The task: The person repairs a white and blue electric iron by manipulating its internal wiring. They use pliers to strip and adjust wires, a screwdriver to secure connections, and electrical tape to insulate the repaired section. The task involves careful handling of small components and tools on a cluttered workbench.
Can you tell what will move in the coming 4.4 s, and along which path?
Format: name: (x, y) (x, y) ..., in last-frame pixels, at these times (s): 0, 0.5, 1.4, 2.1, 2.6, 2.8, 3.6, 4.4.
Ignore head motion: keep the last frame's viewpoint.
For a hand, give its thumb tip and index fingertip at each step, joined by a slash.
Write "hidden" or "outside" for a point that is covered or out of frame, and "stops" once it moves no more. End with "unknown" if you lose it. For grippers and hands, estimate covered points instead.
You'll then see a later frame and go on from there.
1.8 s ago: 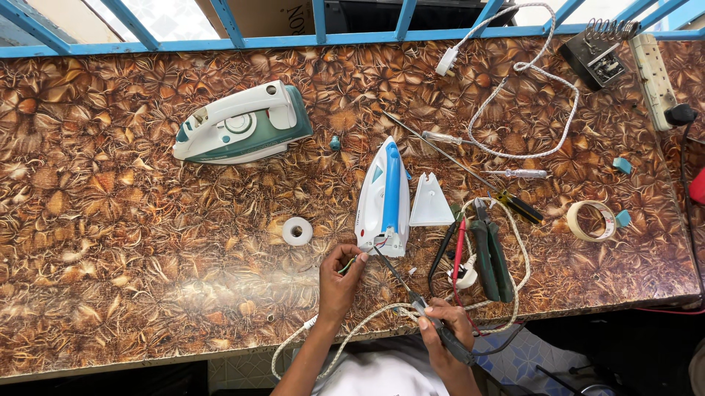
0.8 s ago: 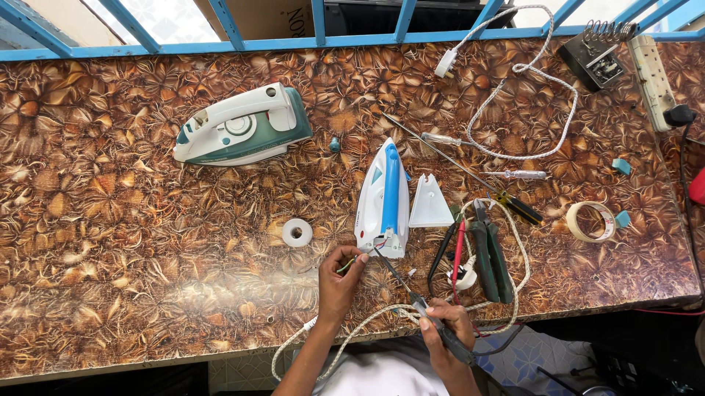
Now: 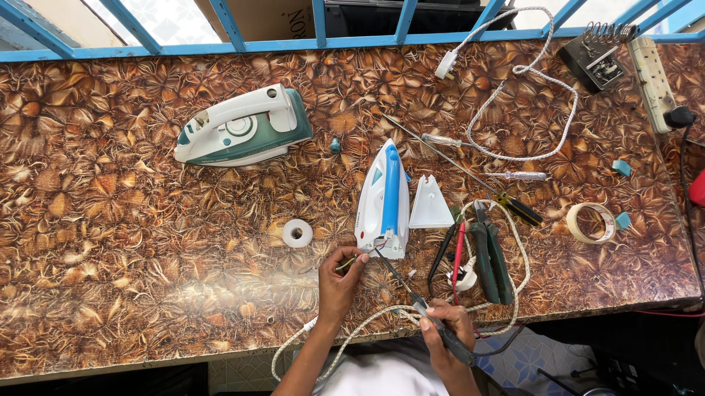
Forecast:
right hand: (427, 322)/(431, 315) (429, 323)/(433, 316) (442, 327)/(445, 319) (444, 323)/(448, 315) (443, 323)/(447, 315) (442, 323)/(447, 315) (444, 324)/(448, 316) (434, 324)/(447, 311)

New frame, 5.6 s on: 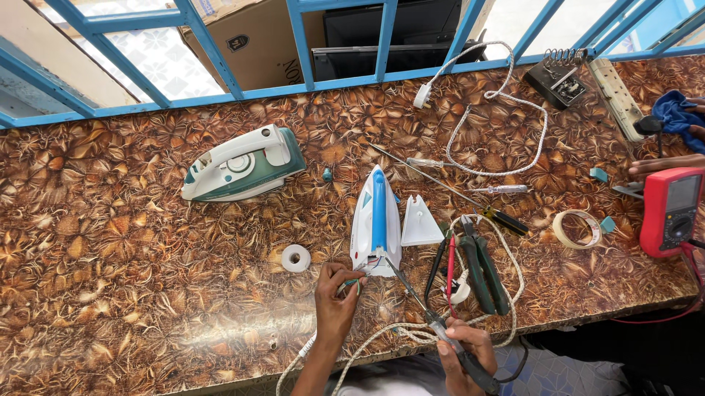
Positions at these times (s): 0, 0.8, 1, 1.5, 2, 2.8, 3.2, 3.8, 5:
grey-handled soldering iron: (442, 331) (426, 332) stops
right hand: (445, 344)/(451, 333) (422, 338)/(427, 330) (421, 336)/(425, 328) (421, 335)/(424, 327) (422, 333)/(423, 326) (427, 335)/(428, 328) stops

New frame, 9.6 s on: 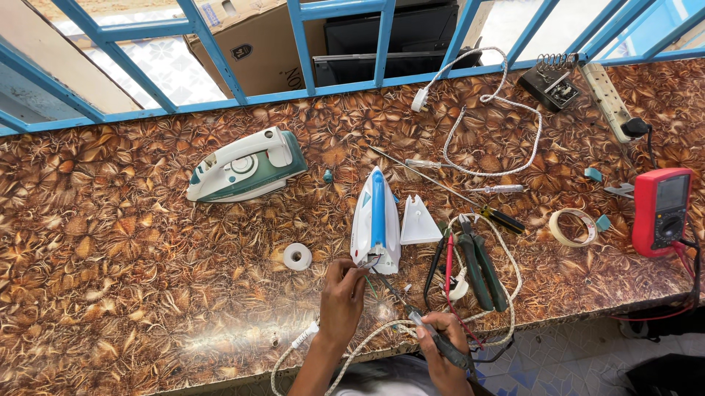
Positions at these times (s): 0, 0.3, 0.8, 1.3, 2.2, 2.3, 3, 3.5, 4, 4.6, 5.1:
grey-handled soldering iron: (422, 322) (422, 322) (427, 319) (426, 318) (432, 321) (432, 322) (433, 321) stops
right hand: (422, 329)/(423, 321) (424, 328)/(424, 322) (430, 326)/(431, 317) (431, 326)/(431, 316) (440, 327)/(439, 320) (441, 327)/(440, 320) (443, 328)/(441, 318) (444, 328)/(442, 319) stops

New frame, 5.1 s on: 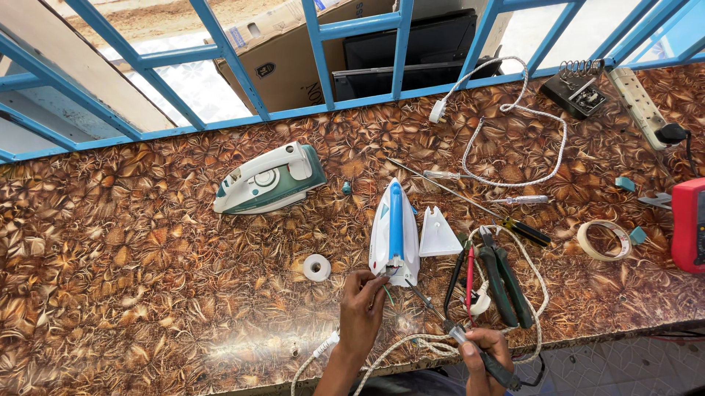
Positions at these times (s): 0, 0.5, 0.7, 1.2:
grey-handled soldering iron: (460, 335) (460, 335) (460, 336) (483, 336)
right hand: (471, 342)/(470, 335) (471, 344)/(471, 335) (472, 346)/(473, 335) (497, 341)/(495, 333)

